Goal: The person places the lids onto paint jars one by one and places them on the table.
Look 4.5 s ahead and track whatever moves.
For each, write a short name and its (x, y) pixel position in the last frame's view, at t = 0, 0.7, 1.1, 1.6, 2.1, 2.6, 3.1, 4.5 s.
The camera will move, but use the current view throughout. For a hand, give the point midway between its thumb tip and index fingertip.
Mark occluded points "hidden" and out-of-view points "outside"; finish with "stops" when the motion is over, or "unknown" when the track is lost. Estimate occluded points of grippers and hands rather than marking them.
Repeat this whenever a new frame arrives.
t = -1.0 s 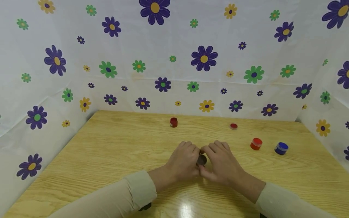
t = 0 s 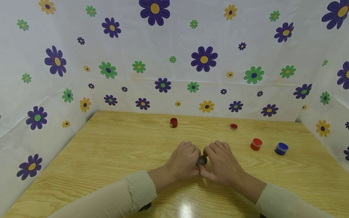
brown paint jar with lid: (201, 160) (202, 161) (202, 161) (202, 162) (202, 162) (202, 162) (202, 165) (231, 152)
left hand: (191, 160) (192, 161) (192, 160) (191, 160) (190, 161) (190, 161) (192, 167) (174, 148)
right hand: (196, 158) (197, 160) (195, 159) (196, 159) (196, 159) (197, 160) (197, 163) (222, 151)

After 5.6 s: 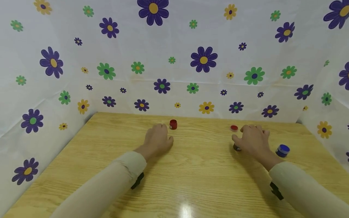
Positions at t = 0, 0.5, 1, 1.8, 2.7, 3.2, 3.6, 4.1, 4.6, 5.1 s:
dark red paint jar: (173, 125) (173, 125) (174, 123) (174, 127) (175, 141) (192, 162) (192, 161) (195, 161) stops
dark red jar lid: (234, 128) (234, 128) (234, 125) (235, 127) (215, 146) (219, 162) (215, 163) (211, 162) (210, 161) (203, 162)
left hand: (163, 134) (164, 130) (167, 127) (168, 130) (168, 143) (185, 163) stops
right hand: (228, 132) (227, 130) (225, 130) (227, 132) (206, 145) (208, 161) (204, 162) (201, 160) (200, 160) (196, 161)

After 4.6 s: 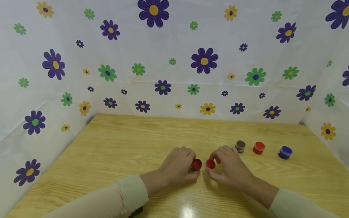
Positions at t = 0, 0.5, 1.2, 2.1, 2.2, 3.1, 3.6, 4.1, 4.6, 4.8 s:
dark red jar lid: (210, 163) (204, 164) (201, 165) stops
right hand: (201, 162) (197, 163) stops

